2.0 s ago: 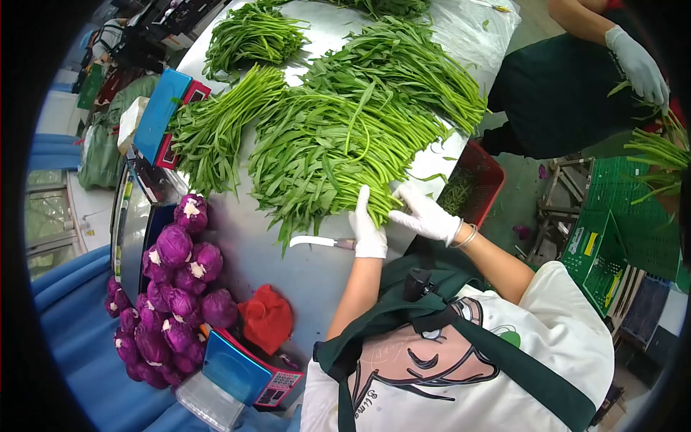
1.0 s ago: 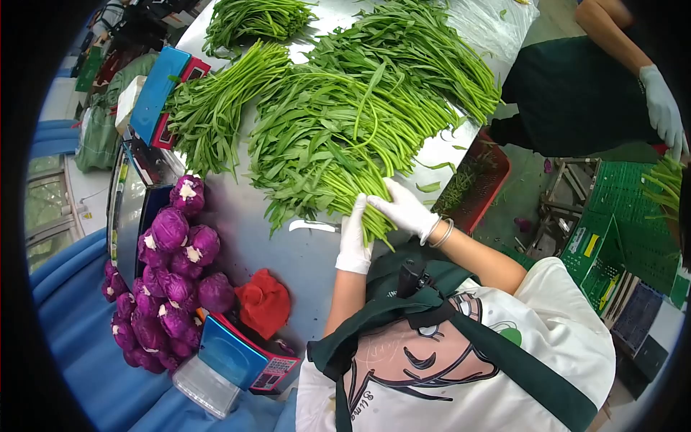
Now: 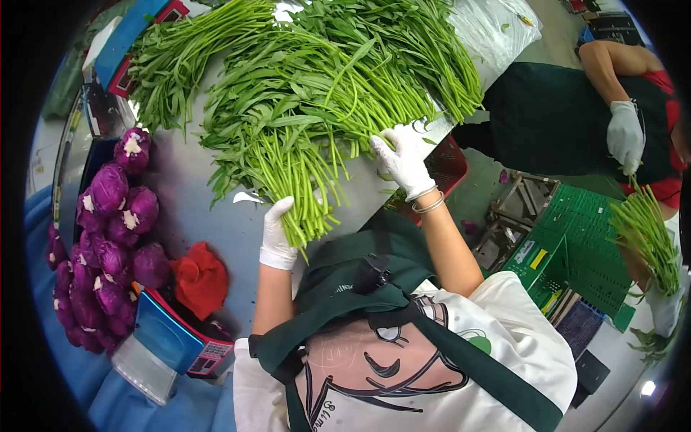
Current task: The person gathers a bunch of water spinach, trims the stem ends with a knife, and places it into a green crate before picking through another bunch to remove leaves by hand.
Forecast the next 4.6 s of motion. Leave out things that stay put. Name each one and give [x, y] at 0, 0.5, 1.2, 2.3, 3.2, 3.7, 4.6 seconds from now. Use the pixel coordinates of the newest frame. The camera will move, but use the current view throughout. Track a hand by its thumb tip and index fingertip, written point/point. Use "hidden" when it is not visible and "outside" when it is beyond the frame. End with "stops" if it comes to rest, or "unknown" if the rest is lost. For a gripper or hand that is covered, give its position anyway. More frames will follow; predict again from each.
bunch of water spinach: [281, 178] [275, 176] [156, 191] [451, 219] [467, 219] [460, 222] [452, 228]
left hand: [292, 196]/[314, 176] [303, 188]/[312, 178] [154, 291]/[173, 242] [439, 270]/[437, 253] [304, 254]/[294, 240] stops
right hand: [371, 142]/[376, 140] [316, 179]/[316, 172] [331, 120]/[318, 115] [421, 298]/[443, 246] [454, 253]/[453, 246] [453, 242]/[454, 239] [445, 260]/[447, 252]

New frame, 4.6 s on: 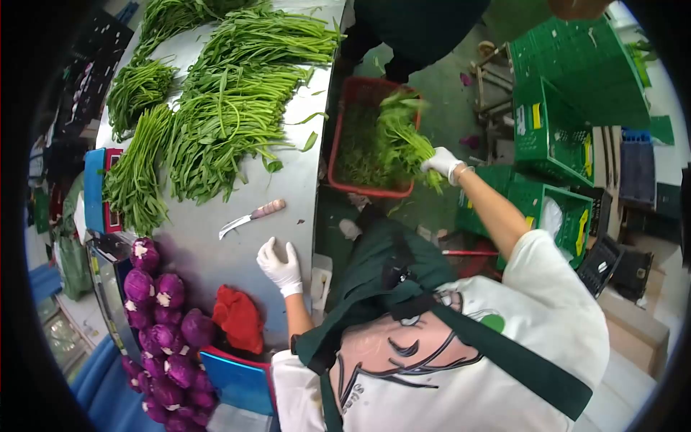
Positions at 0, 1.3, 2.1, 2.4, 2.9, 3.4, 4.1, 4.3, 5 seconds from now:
bunch of water spinach: [406, 140] [425, 210] [374, 237] [361, 211] [386, 197] [392, 191] [375, 191] [382, 200] [381, 215]
curved knife with pinkish handle: [250, 217] [250, 217] [253, 216] [374, 146] [423, 174] [423, 159] [448, 165] [458, 163] [438, 149]
left hand: [287, 246]/[272, 240] [446, 225]/[465, 175] [372, 212]/[357, 196] [365, 189]/[354, 173] [397, 173]/[394, 157] [398, 169]/[390, 157] [378, 156]/[378, 137] [382, 173]/[389, 153] [389, 188]/[392, 163]
right hand: [422, 171]/[422, 164] [448, 193]/[434, 224] [265, 227]/[271, 211] [402, 173]/[395, 161] [436, 190]/[442, 178] [426, 172]/[431, 166] [446, 176]/[453, 166] [454, 176]/[462, 169] [438, 163]/[442, 155]

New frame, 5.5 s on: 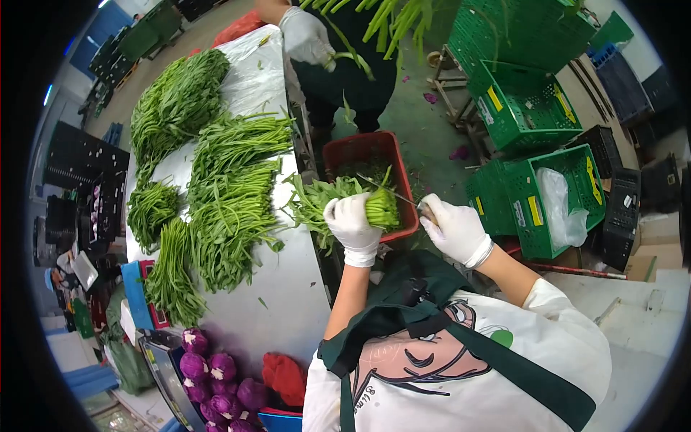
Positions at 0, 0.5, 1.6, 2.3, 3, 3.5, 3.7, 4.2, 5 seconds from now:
bunch of water spinach: [340, 205] [350, 213] [357, 282] [343, 283] [391, 257] [349, 241] [349, 210] [364, 212] [340, 183]
curved knife with pinkish handle: [415, 204] [391, 173] [330, 192] [306, 219] [269, 293] stops
left hand: [375, 204]/[366, 193] [351, 218]/[332, 208] [326, 281]/[321, 257] [313, 276]/[310, 255] [363, 231]/[361, 228] [328, 224]/[314, 218] [320, 198]/[306, 190] [298, 166]/[295, 153] [330, 166]/[319, 157]
right hand: [427, 220]/[430, 208] [412, 215]/[414, 197] [354, 182]/[350, 176] [323, 207]/[318, 203] [276, 286]/[274, 275] [344, 228]/[325, 182] [377, 174]/[357, 139] [356, 142]/[337, 175] [364, 196]/[362, 141]

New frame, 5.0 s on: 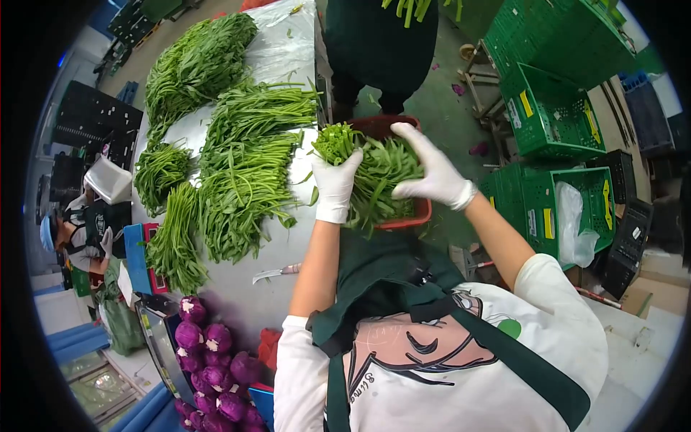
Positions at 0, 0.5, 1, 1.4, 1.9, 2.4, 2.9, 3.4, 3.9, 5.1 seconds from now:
bunch of water spinach: [369, 171] [377, 181] [383, 185] [359, 157] [422, 182] [403, 159] [427, 157] [483, 166] [498, 191] [496, 188]
left hand: [361, 150]/[350, 139] [333, 150]/[290, 134] [381, 193]/[385, 167] [372, 157]/[372, 143] [393, 216]/[392, 214] [320, 163]/[357, 144] [333, 148]/[365, 137] [417, 217]/[421, 209] [437, 217]/[434, 187] [395, 176]/[396, 173]
right hand: [395, 189]/[399, 130] [357, 184]/[350, 155] [360, 178]/[366, 145] [373, 219]/[368, 153] [413, 177]/[424, 168] [435, 183]/[427, 170] [464, 177]/[457, 163] [520, 172]/[506, 156] [532, 213]/[515, 193] [545, 215]/[521, 184]

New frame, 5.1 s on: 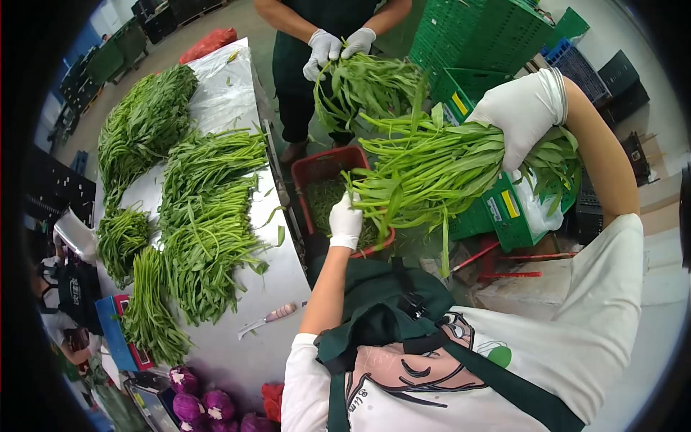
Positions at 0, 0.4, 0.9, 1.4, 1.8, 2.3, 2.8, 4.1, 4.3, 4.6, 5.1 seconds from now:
bunch of water spinach: [459, 162] [439, 164] [424, 164] [447, 182] [445, 192] [460, 181] [458, 195] [464, 186] [473, 190] [462, 193] [457, 204]
left hand: [356, 195]/[356, 193] [377, 171]/[381, 160] [372, 171]/[377, 161] [369, 177]/[383, 180] [340, 169]/[366, 159] [332, 160]/[346, 155] [395, 168]/[391, 170] [363, 188]/[356, 197] [352, 187]/[340, 188] [422, 193]/[419, 169] [404, 204]/[407, 182]
right hand: [510, 168]/[480, 152] [482, 172]/[460, 154] [470, 169]/[447, 152] [507, 190]/[473, 168] [511, 198]/[477, 179] [507, 184]/[483, 168] [495, 193]/[479, 174] [506, 192]/[492, 172] [513, 199]/[498, 174] [502, 196]/[486, 175] [496, 202]/[483, 184]

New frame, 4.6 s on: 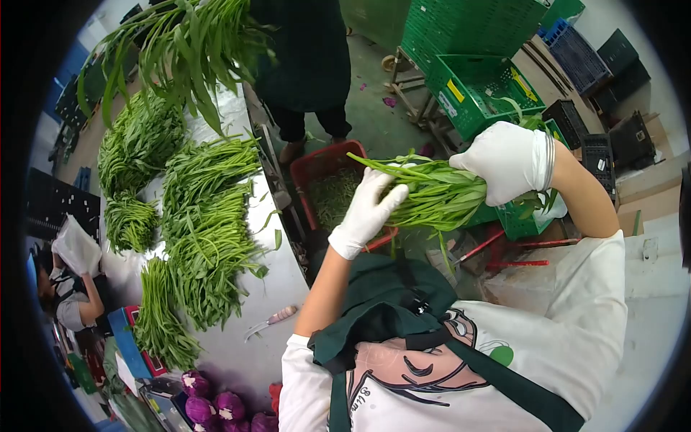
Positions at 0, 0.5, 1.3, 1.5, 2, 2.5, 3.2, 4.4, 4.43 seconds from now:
bunch of water spinach: [448, 192] [442, 205] [450, 201] [452, 204] [463, 188] [450, 199] [455, 165] [447, 180] [446, 178]
left hand: [407, 193]/[403, 167] [388, 206]/[392, 182] [370, 185]/[393, 167] [394, 193]/[404, 180] [351, 200]/[345, 195] [400, 185]/[406, 178] [330, 176]/[338, 188] [369, 225]/[363, 225] [366, 222]/[361, 222]
right hand: [492, 192]/[474, 171] [485, 200]/[470, 182] [504, 198]/[487, 178] [504, 202]/[487, 181] [518, 187]/[504, 166] [500, 195]/[483, 172] [510, 171]/[479, 147] [475, 185]/[460, 182] [476, 183]/[460, 180]

